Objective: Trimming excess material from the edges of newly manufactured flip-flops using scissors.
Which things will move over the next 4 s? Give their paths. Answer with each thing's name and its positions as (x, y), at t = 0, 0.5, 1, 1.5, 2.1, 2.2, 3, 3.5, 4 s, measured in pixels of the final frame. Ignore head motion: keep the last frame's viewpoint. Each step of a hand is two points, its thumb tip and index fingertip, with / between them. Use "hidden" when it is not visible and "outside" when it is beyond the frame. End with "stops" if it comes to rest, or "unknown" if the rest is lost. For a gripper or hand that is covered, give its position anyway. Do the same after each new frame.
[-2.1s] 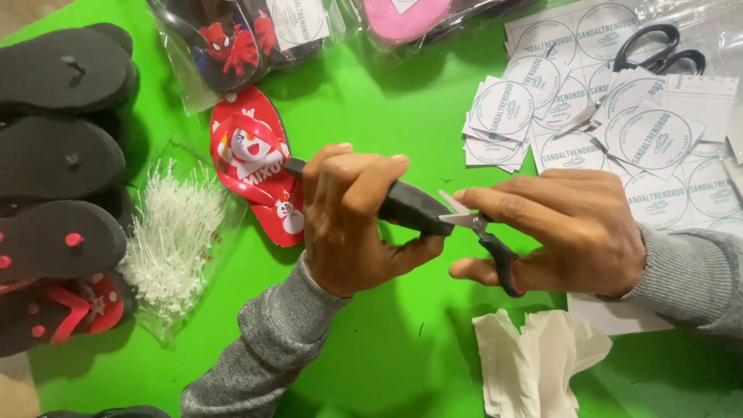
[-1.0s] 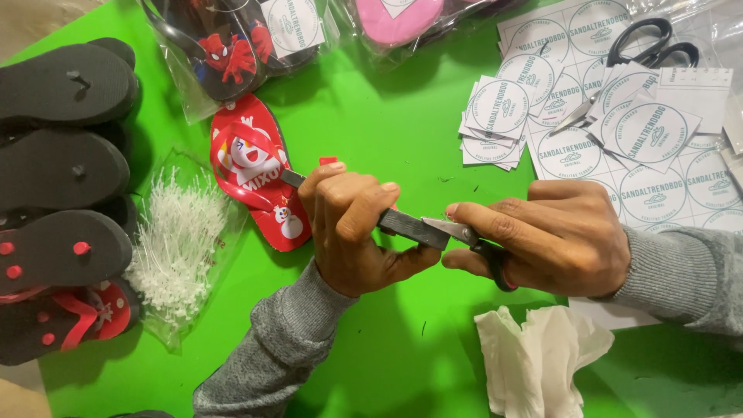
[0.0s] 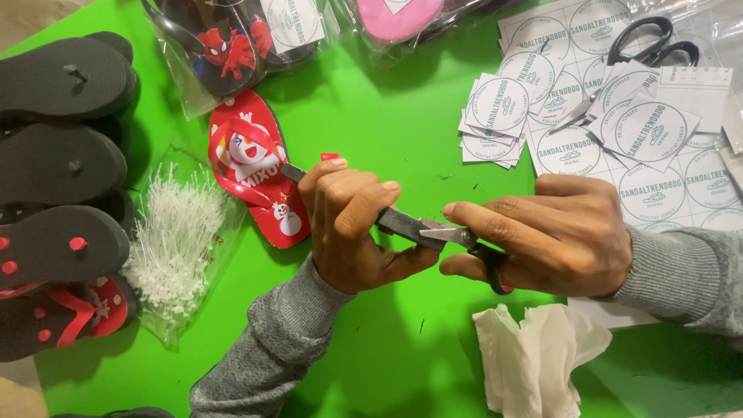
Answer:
red cartoon flip-flop with black sole: (367, 209) (369, 211) (368, 210) (363, 202) (355, 198) (353, 197) (346, 185) stops
left hand: (442, 242)/(387, 194) (443, 244)/(394, 196) (443, 247)/(398, 197) (438, 243)/(402, 201) (427, 217)/(399, 207) (426, 218)/(400, 208) (412, 211)/(408, 209) (410, 210)/(409, 207) (405, 209)/(417, 208)
right hand: (444, 270)/(454, 207) (444, 279)/(453, 210) (445, 287)/(454, 213) (448, 294)/(457, 219) (450, 274)/(461, 223) (450, 285)/(459, 223) (449, 284)/(457, 223) (453, 268)/(466, 228) (449, 275)/(464, 226)

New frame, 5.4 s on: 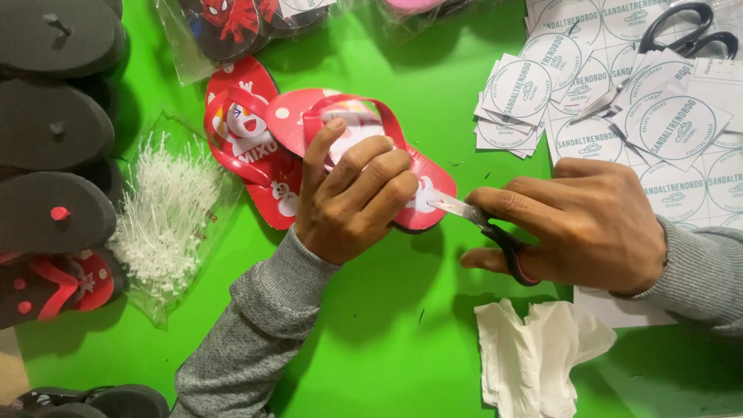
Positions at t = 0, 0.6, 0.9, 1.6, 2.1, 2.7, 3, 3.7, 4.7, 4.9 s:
red cartoon flip-flop with black sole: (362, 157) (363, 153) (364, 152) (381, 168) (376, 187) (350, 149) stops
small scissors with black and pink handles: (488, 225) (489, 214) (496, 200) (517, 193) (503, 201) (486, 210) (483, 210) (481, 213) stops
left hand: (393, 169)/(407, 182) (403, 170)/(414, 171) (414, 167)/(425, 149) (367, 211)/(359, 191) (324, 176)/(302, 166) (374, 190)/(316, 101) (420, 203)/(334, 102) (436, 211)/(339, 101) (433, 214)/(339, 102) (428, 210)/(338, 101)
right hand: (460, 266)/(478, 199) (464, 260)/(479, 188) (463, 247)/(489, 180) (470, 218)/(499, 159) (474, 216)/(502, 169) (464, 236)/(478, 185) (462, 231)/(476, 183) (457, 233)/(473, 181) (451, 245)/(472, 185) (452, 244)/(472, 187)

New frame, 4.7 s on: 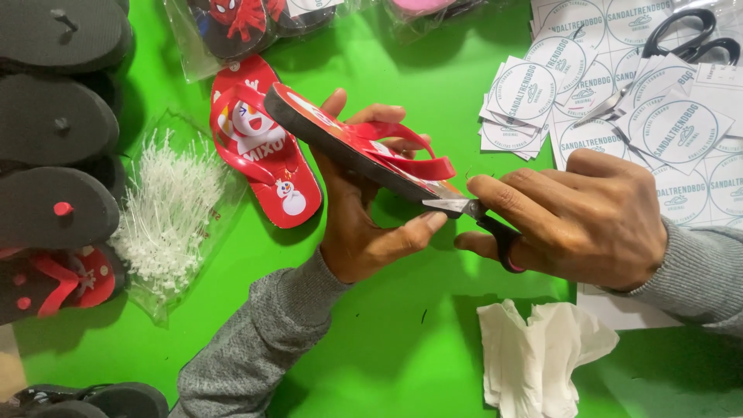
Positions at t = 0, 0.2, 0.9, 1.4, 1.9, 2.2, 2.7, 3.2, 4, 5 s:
left hand: (439, 212)/(347, 100) (434, 209)/(346, 99) (440, 218)/(359, 101) (442, 223)/(362, 103) (441, 221)/(361, 102) (440, 220)/(359, 102) (431, 213)/(350, 101) (424, 206)/(346, 98) (408, 197)/(350, 102) (392, 190)/(361, 108)
right hand: (455, 244)/(477, 185) (456, 244)/(476, 186) (460, 238)/(476, 194) (456, 248)/(474, 196) (459, 245)/(476, 197) (462, 241)/(480, 200) (461, 237)/(480, 200) (459, 234)/(480, 195) (453, 244)/(472, 188) (453, 256)/(474, 193)

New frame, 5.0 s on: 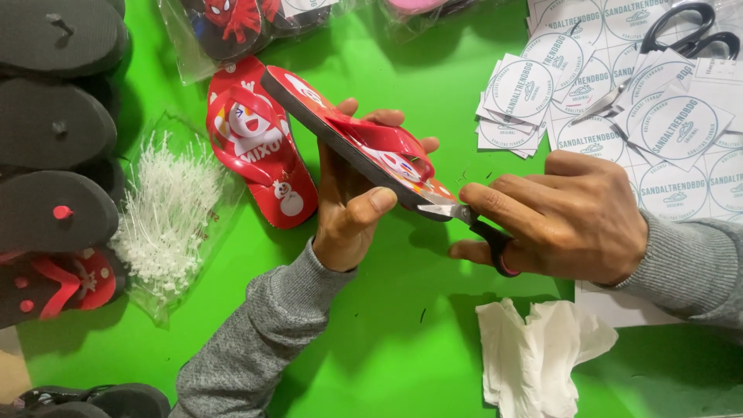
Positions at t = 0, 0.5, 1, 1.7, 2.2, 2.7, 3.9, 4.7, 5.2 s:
red cartoon flip-flop with black sole: (358, 143) (361, 142) (363, 142) (368, 141) (366, 141) (360, 142) (366, 154) (374, 160) (363, 151)
left hand: (387, 190)/(356, 108) (394, 192)/(359, 110) (401, 197)/(361, 112) (411, 205)/(362, 106) (413, 208)/(361, 108) (414, 206)/(352, 105) (440, 220)/(359, 115) (448, 226)/(369, 118) (436, 216)/(354, 109)
right hand: (451, 255)/(470, 192) (451, 251)/(473, 198) (451, 248)/(478, 207) (447, 256)/(475, 203) (449, 255)/(474, 202) (448, 260)/(469, 195) (453, 243)/(478, 194) (459, 234)/(476, 197) (446, 248)/(468, 193)

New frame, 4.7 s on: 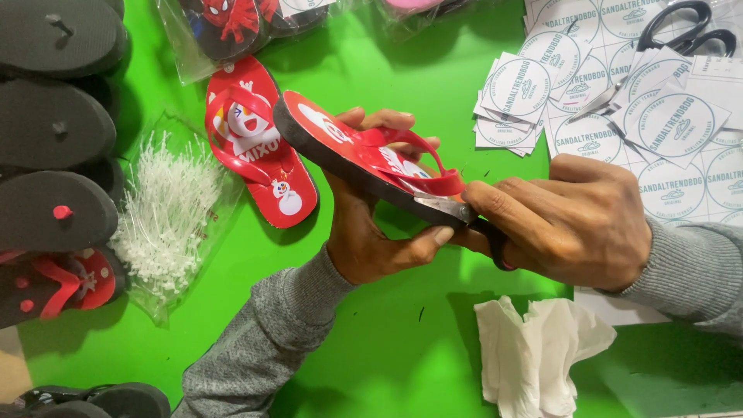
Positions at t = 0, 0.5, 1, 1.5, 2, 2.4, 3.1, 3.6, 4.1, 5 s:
red cartoon flip-flop with black sole: (371, 160) (360, 150) (370, 157) (372, 158) (378, 159) (383, 162) (388, 167) (390, 166) (393, 166) (383, 221)
small scissors with black and pink handles: (476, 221) (472, 218) (476, 220) (476, 220) (479, 220) (482, 222) (484, 226) (486, 223) (487, 222) (481, 254)
left hand: (445, 225)/(367, 118) (434, 215)/(352, 110) (446, 220)/(356, 110) (447, 221)/(360, 110) (452, 225)/(366, 110) (455, 231)/(377, 117) (459, 238)/(382, 120) (461, 237)/(388, 120) (464, 238)/(389, 125) (434, 271)/(449, 206)
right hand: (457, 233)/(473, 196) (444, 248)/(466, 192) (450, 237)/(475, 190) (454, 236)/(469, 189) (462, 228)/(480, 198) (472, 225)/(482, 197) (457, 243)/(488, 198) (462, 239)/(502, 210) (461, 242)/(500, 202) (450, 293)/(482, 235)

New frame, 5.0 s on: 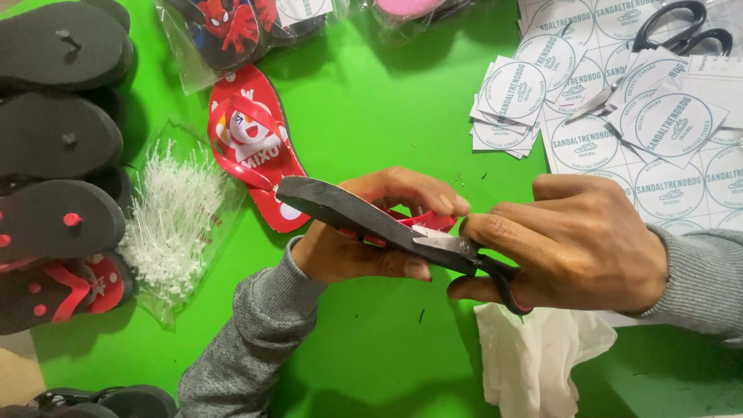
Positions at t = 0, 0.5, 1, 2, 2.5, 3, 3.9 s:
red cartoon flip-flop with black sole: (377, 224) (383, 220) (389, 223) (367, 197) (387, 208) (375, 194) (373, 163)
small scissors with black and pink handles: (476, 255) (476, 262) (475, 261) (479, 227) (525, 227) (514, 226) (511, 220)
left hand: (427, 273)/(442, 209) (430, 281)/(420, 219) (438, 283)/(420, 223) (404, 240)/(405, 182) (436, 251)/(436, 187) (411, 222)/(415, 167) (442, 213)/(431, 160)
right hand: (446, 295)/(477, 236) (447, 317)/(467, 241) (444, 310)/(471, 246) (453, 293)/(465, 218) (463, 262)/(477, 213) (459, 257)/(471, 208) (460, 224)/(479, 186)

